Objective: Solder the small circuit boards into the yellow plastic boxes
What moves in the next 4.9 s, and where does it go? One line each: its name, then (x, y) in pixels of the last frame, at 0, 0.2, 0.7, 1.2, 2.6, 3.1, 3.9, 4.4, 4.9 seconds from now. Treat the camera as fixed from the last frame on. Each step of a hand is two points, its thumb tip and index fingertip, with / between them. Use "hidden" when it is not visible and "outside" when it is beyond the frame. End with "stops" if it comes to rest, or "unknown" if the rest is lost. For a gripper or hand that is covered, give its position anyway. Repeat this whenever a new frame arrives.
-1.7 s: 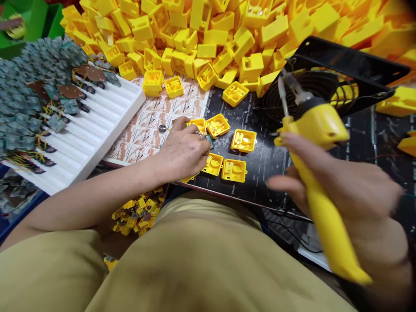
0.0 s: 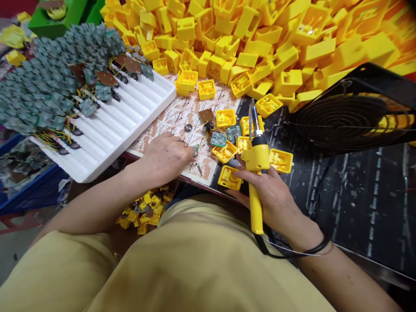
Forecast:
yellow soldering gun: (257, 158) (265, 156) (268, 158) (272, 157) (292, 220) (270, 214) (303, 214) (300, 205) (303, 204)
wired circuit board set: (213, 133) (215, 133) (219, 130) (231, 130) (222, 135) (223, 134) (226, 132) (221, 136) (226, 133)
yellow plastic box: (230, 178) (235, 177) (236, 177) (237, 176) (239, 172) stops
left hand: (192, 157)/(183, 160) (207, 157)/(198, 156) (221, 155)/(218, 157) (221, 149)/(222, 144) (230, 166)/(221, 167) (228, 165)/(220, 167) (230, 166)/(221, 166) (221, 157)/(219, 155) (231, 159)/(228, 163)
right hand: (234, 189)/(237, 175) (237, 190)/(239, 174) (236, 188)/(240, 172) (239, 187)/(245, 172) (292, 238)/(290, 224) (280, 239)/(283, 236) (304, 239)/(312, 228) (300, 224)/(320, 195) (305, 227)/(319, 199)

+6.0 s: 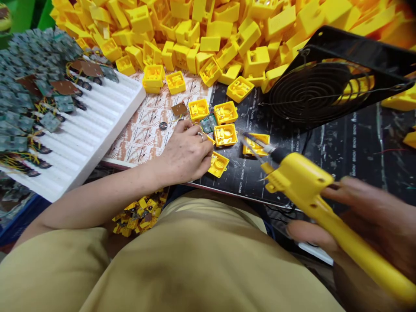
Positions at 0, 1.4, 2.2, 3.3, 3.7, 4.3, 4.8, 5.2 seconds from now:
yellow soldering gun: (300, 180) hidden (284, 153) (261, 149) (264, 148) (259, 154) (264, 146) (272, 142)
wired circuit board set: (200, 126) (200, 125) (191, 128) (189, 121) (142, 126) hidden hidden hidden
yellow plastic box: (257, 145) (257, 145) (249, 176) (238, 169) (240, 168) (238, 173) (241, 167) (243, 164)
yellow plastic box: (209, 140) (209, 140) (209, 140) (199, 135) (156, 148) hidden hidden hidden
yellow plastic box: (226, 135) (226, 135) (226, 135) (214, 124) hidden hidden hidden hidden
yellow plastic box: (218, 165) (217, 165) (217, 153) (217, 153) (133, 163) hidden hidden hidden
yellow plastic box: (198, 110) (198, 110) (198, 110) (181, 95) hidden hidden hidden hidden
yellow plastic box: (226, 113) (226, 113) (226, 113) (206, 107) (173, 115) hidden hidden hidden
yellow plastic box: (153, 75) (153, 75) (153, 75) (153, 75) (153, 75) (153, 75) (177, 102) (206, 133)
yellow plastic box: (176, 82) (176, 82) (176, 82) (176, 82) (176, 82) (176, 82) (197, 98) (212, 98)
left hand: (209, 153)/(202, 157) (210, 154)/(202, 158) (188, 111)/(185, 105) (187, 131)/(188, 115) (120, 131)/(144, 109) (125, 222)/(139, 203) (199, 116)/(195, 96) (191, 168)/(218, 148)

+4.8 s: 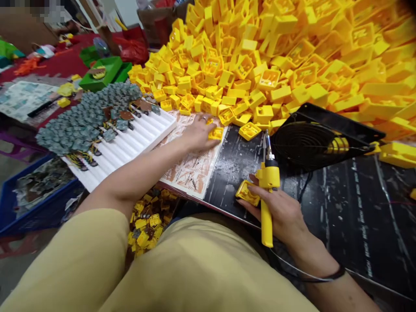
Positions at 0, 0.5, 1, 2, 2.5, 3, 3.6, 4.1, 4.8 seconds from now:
yellow soldering gun: (268, 177) (275, 175) (276, 178) (272, 176) (261, 172) (267, 172) (271, 173) (271, 168) (248, 165)
yellow plastic box: (248, 192) (249, 190) (248, 193) (249, 192) (248, 190) (255, 195) (252, 192) (250, 191) (232, 189)
yellow plastic box: (200, 134) (220, 159) (220, 158) (220, 158) (205, 175) (219, 183) stops
yellow plastic box: hidden (214, 180) (223, 193) (228, 187) (237, 185) (242, 189) stops
yellow plastic box: (216, 133) (228, 134) stops
wired circuit board set: hidden hidden hidden hidden hidden hidden (149, 109) (165, 93) (178, 149)
left hand: (216, 145)/(214, 130) (204, 186)/(229, 173) (226, 191)/(232, 175) (222, 192)/(226, 177) (202, 187)/(214, 167) (221, 195)/(232, 165) (151, 109)/(156, 105) (162, 93)/(164, 89) (182, 173)/(197, 179)
right hand: (242, 200)/(247, 189) (244, 203)/(250, 184) (249, 206)/(252, 189) (250, 205)/(251, 187) (239, 195)/(240, 182) (242, 197)/(241, 184) (245, 192)/(248, 176) (240, 190)/(246, 172) (224, 192)/(224, 178)

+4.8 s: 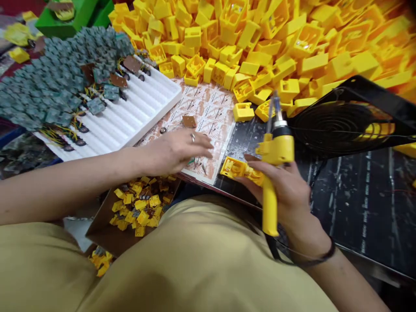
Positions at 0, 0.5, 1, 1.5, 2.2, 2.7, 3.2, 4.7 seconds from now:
yellow soldering gun: (277, 150) (301, 171) (329, 196) (282, 190) (305, 188) (297, 186) (293, 198) (306, 167)
yellow plastic box: (256, 176) (283, 178) (283, 178) (283, 178) (283, 178) (283, 178) (283, 178) (277, 180)
left hand: (193, 156)/(210, 163) (198, 154)/(198, 156) (220, 160)/(222, 161) (221, 160)/(223, 162) (222, 159)/(222, 159) (227, 165)/(226, 166) (224, 164)/(219, 168) (184, 127)/(190, 124)

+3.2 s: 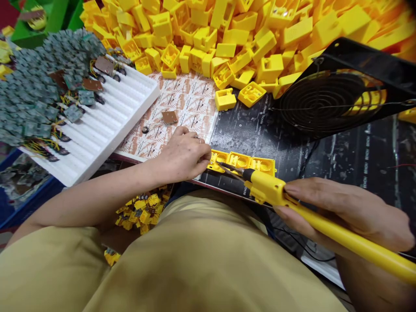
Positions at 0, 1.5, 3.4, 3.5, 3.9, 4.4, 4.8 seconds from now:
yellow soldering gun: (266, 188) (289, 152) hidden hidden (254, 189) stops
yellow plastic box: (263, 166) (260, 170) (235, 163) stops
wired circuit board set: (170, 118) (173, 124) (200, 139) stops
left hand: (206, 158)/(203, 163) (164, 125)/(171, 121) (202, 156)/(201, 160) stops
right hand: (280, 203)/(282, 193) (269, 176)/(265, 172) unknown

